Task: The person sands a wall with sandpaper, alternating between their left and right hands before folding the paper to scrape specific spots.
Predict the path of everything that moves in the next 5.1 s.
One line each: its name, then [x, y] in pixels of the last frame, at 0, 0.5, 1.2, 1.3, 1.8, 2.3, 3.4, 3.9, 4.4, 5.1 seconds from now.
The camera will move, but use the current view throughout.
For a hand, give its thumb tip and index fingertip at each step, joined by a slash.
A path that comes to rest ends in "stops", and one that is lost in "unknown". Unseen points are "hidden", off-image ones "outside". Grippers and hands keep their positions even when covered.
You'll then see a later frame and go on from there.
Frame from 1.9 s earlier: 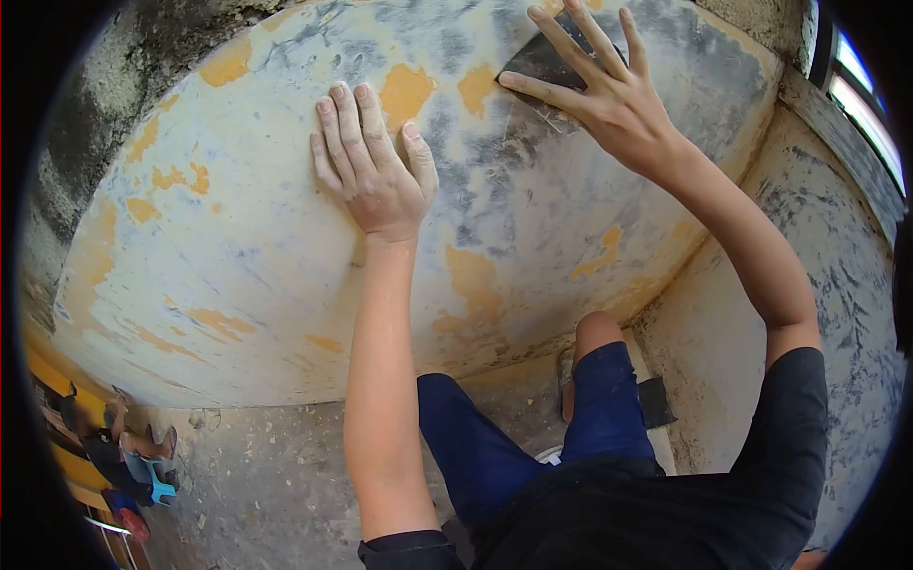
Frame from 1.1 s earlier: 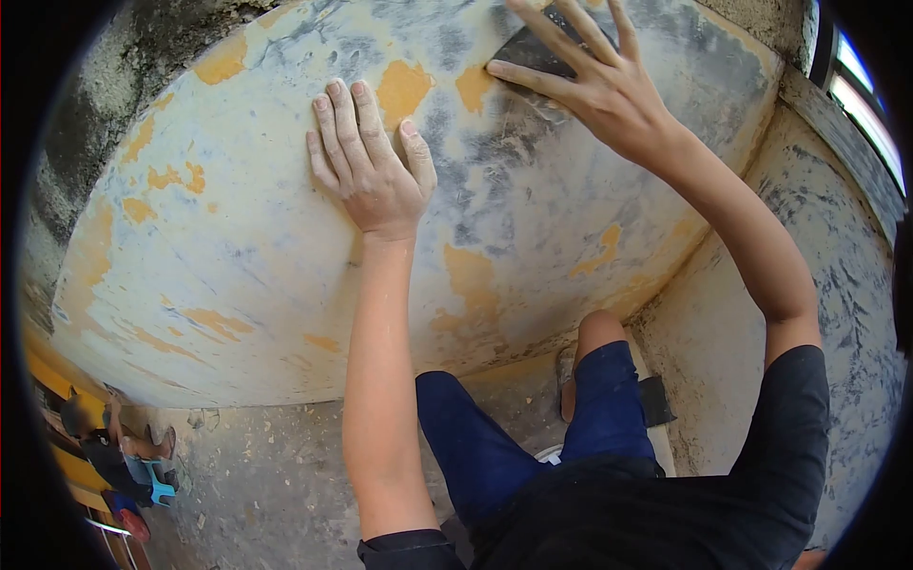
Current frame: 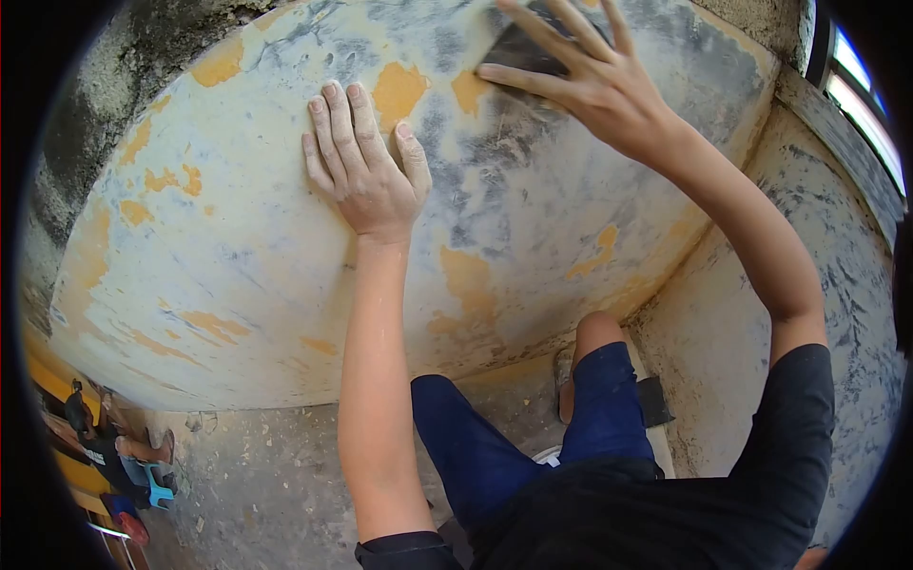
dark piece of sandpaper: [535, 57] [530, 51] [538, 60] [534, 58] [488, 56] [491, 60] [433, 36] [426, 29] [452, 32] [473, 47]
right hand: [556, 91]/[489, 68] [543, 82]/[474, 62] [558, 93]/[485, 72] [549, 90]/[478, 68] [497, 92]/[426, 70] [501, 102]/[435, 72] [449, 61]/[373, 44] [459, 54]/[385, 42] [470, 56]/[397, 41] [492, 79]/[417, 76]

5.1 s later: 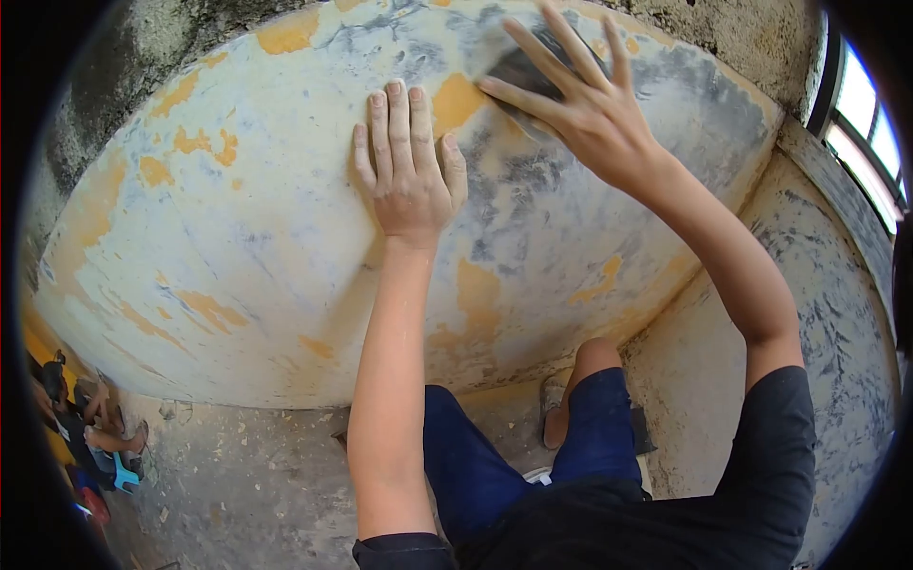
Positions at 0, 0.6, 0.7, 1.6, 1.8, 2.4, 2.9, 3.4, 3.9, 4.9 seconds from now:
dark piece of sandpaper: [532, 74] [501, 65] [479, 59] [500, 69] [506, 65] [482, 61] [511, 71] [560, 134] [556, 156] [546, 240]
left hand: [445, 136]/[416, 89] [439, 137]/[408, 94] [440, 136]/[409, 96] [452, 170]/[430, 130] [454, 171]/[431, 130] [451, 172]/[430, 129] [451, 172]/[430, 131] [448, 174]/[430, 132] [449, 173]/[432, 131] [474, 297]/[416, 283]
right hand: [542, 106]/[480, 91] [509, 100]/[444, 72] [504, 90]/[432, 69] [526, 98]/[457, 79] [527, 91]/[458, 72] [508, 89]/[437, 76] [526, 104]/[467, 84] [559, 153]/[514, 130] [545, 164]/[512, 130] [533, 249]/[513, 224]

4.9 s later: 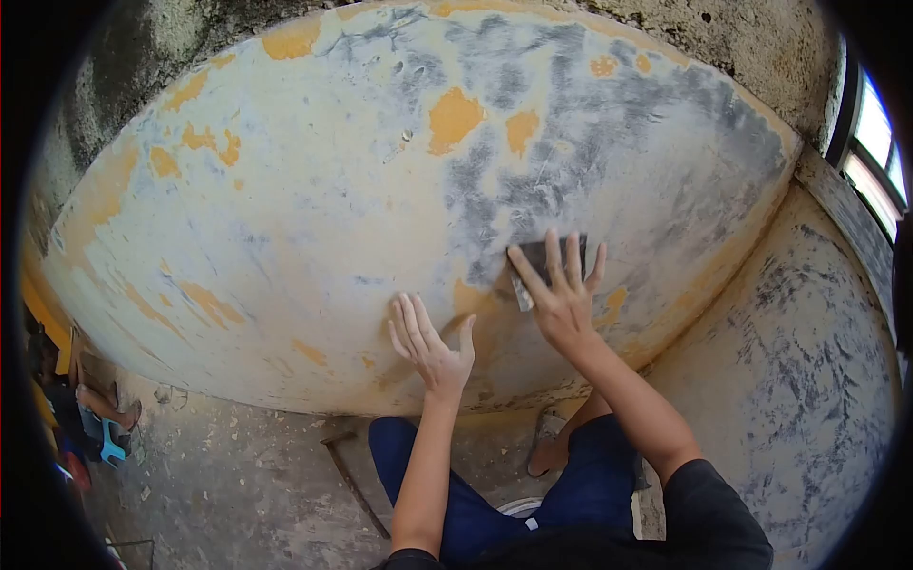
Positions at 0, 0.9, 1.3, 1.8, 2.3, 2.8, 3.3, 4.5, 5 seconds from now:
dark piece of sandpaper: [546, 266] [530, 333] [536, 301] [508, 278] [491, 275] [466, 277] [479, 278] stops
left hand: [469, 320]/[410, 300] [463, 317]/[398, 299] [459, 320]/[387, 302] unknown
right hand: [533, 275]/[514, 248] [514, 342]/[510, 319] [522, 310]/[505, 291] [501, 292]/[470, 282] [489, 291]/[456, 282] [470, 295]/[437, 285] [473, 293]/[443, 284] [478, 294]/[443, 284] [485, 291]/[447, 282]

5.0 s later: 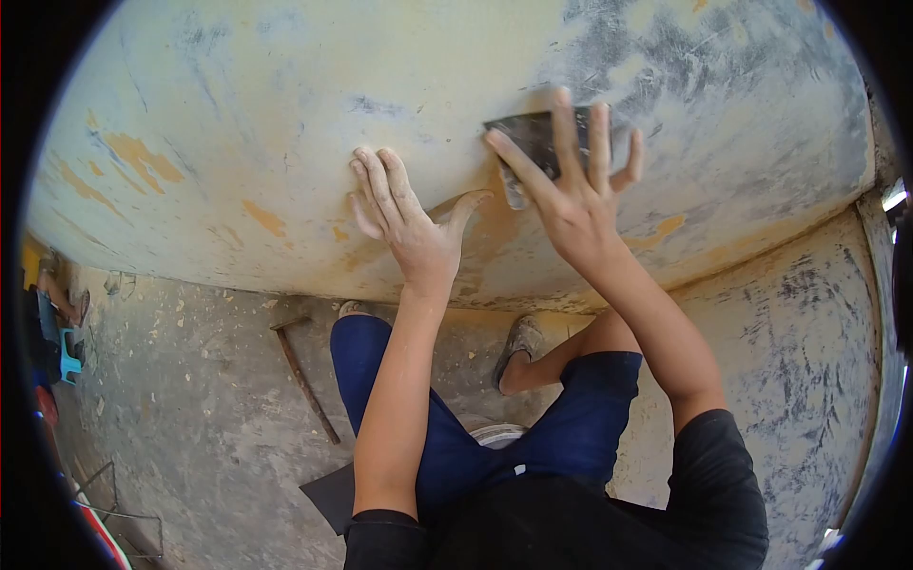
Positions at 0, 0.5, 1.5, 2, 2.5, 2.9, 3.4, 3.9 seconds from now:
dark piece of sandpaper: [546, 151] [567, 157] [593, 178] [588, 182] [573, 187] [569, 180] [551, 247] [533, 255]
right hand: [544, 164]/[497, 137] [556, 172]/[517, 140] [587, 188]/[548, 158] [579, 198]/[543, 169] [541, 206]/[547, 154] [555, 207]/[549, 166] [567, 236]/[530, 208] [521, 274]/[514, 247]

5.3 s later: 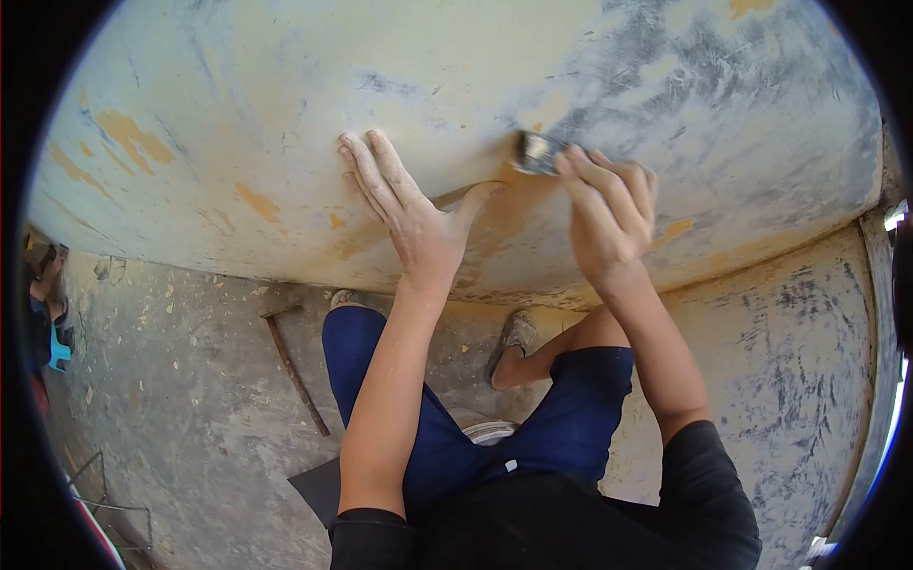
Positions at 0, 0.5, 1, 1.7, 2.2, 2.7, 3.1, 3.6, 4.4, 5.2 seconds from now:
dark piece of sandpaper: [549, 157] [521, 147] [522, 145] [537, 144] [521, 126] [527, 145] [514, 130] [533, 138] [510, 133] [524, 111]
right hand: [572, 184]/[569, 154] [550, 177]/[544, 152] [543, 173]/[537, 150] [560, 162]/[557, 144] [552, 162]/[545, 142] [558, 170]/[549, 155] [548, 162]/[543, 147] [556, 162]/[552, 151] [543, 157]/[539, 142] [551, 152]/[546, 139]

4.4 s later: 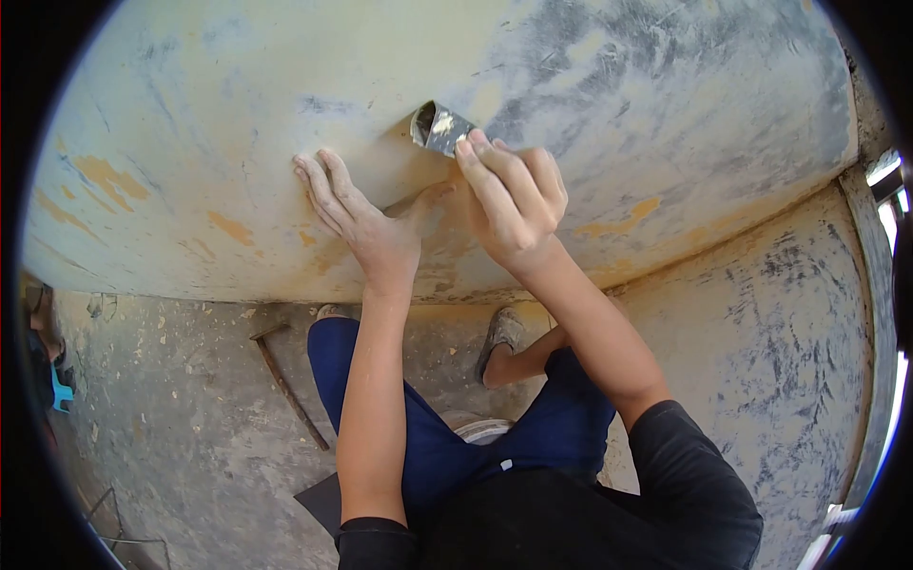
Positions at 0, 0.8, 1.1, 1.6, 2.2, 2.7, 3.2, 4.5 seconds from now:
dark piece of sandpaper: [447, 134] [458, 111] [499, 163] [478, 152] [453, 119] [491, 144] [509, 175] [630, 143]
right hand: [483, 153]/[474, 140] [491, 147]/[480, 135] [514, 180]/[509, 171] [499, 173]/[496, 163] [481, 147]/[476, 135] [507, 169]/[505, 160] [522, 191]/[523, 181] [604, 142]/[658, 138]

